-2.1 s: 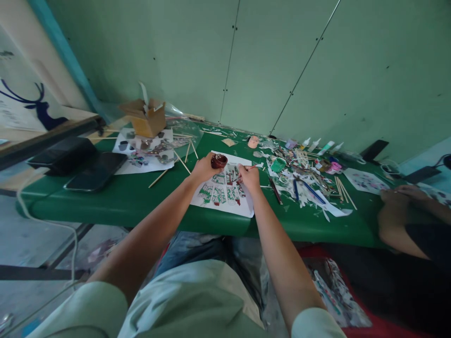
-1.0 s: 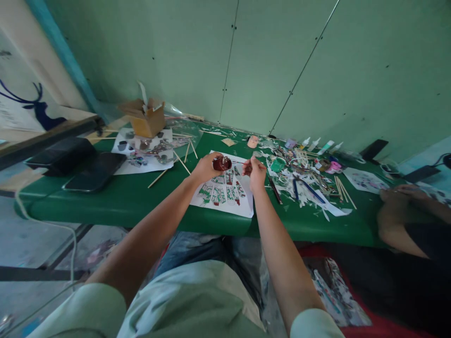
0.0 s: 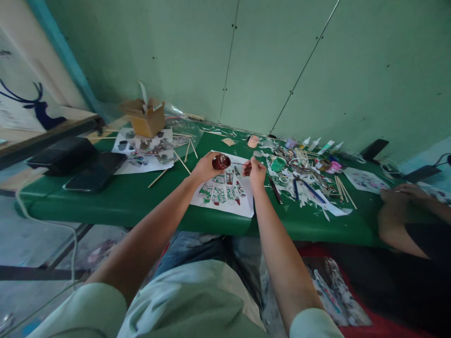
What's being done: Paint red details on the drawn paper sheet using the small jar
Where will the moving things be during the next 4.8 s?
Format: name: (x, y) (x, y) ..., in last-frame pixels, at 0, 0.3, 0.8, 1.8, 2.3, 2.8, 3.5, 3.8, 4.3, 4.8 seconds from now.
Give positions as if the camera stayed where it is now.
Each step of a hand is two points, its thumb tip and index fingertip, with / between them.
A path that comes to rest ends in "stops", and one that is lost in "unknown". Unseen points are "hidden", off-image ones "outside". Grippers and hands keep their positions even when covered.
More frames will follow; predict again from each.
thin paintbrush: (245, 164) (254, 168) (249, 170) (249, 170) (252, 168) (251, 168) (250, 169) (250, 169) (250, 169) (245, 166)
paper sheet with fan-shaped drawing: (223, 187) (223, 187) (223, 185) (224, 177) (224, 189) stops

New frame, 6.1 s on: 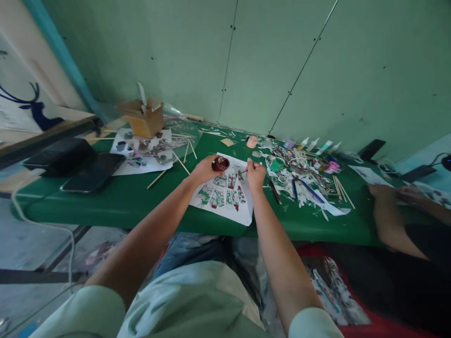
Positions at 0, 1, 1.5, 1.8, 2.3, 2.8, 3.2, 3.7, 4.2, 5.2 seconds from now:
right hand: (250, 159)/(245, 170) (248, 160)/(245, 172) (257, 158)/(246, 168) (249, 158)/(244, 170) (247, 160)/(243, 172) (246, 161)/(243, 173) (261, 156)/(253, 167) (242, 160)/(237, 169) (250, 157)/(243, 165) (253, 157)/(247, 166)

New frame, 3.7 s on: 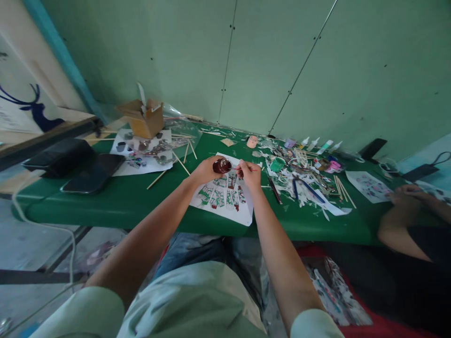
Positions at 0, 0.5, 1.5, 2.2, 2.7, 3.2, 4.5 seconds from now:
small red paint jar: (222, 166) (221, 164) (222, 164) (215, 159) stops
paper sheet with fan-shaped drawing: (223, 191) (223, 191) (223, 191) (222, 181) stops
left hand: (223, 175)/(226, 160) (224, 174)/(223, 159) (225, 174)/(223, 159) (220, 168)/(215, 153) stops
right hand: (242, 160)/(237, 168) (250, 157)/(243, 165) (253, 157)/(248, 166) (248, 159)/(246, 170) (243, 160)/(244, 172) (240, 163)/(241, 174) (239, 164)/(241, 174)

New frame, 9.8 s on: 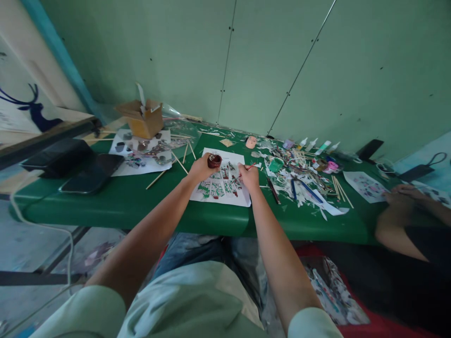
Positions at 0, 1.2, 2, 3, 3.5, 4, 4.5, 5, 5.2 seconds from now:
left hand: (220, 169)/(214, 157) (219, 169)/(213, 157) (220, 169)/(214, 157) (219, 169)/(213, 157) (219, 170)/(214, 157) (219, 170)/(216, 155) (218, 173)/(225, 156) stops
right hand: (239, 163)/(240, 174) (243, 159)/(241, 173) (238, 164)/(240, 174) (237, 164)/(240, 175) (239, 163)/(241, 174) (254, 157)/(245, 167) (237, 162)/(235, 166) (246, 157)/(241, 165) (247, 157)/(242, 165)

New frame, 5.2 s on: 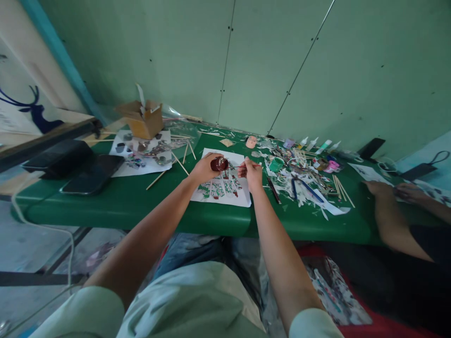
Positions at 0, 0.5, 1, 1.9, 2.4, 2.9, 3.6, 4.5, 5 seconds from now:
right hand: (247, 157)/(242, 165) (242, 161)/(243, 173) stops

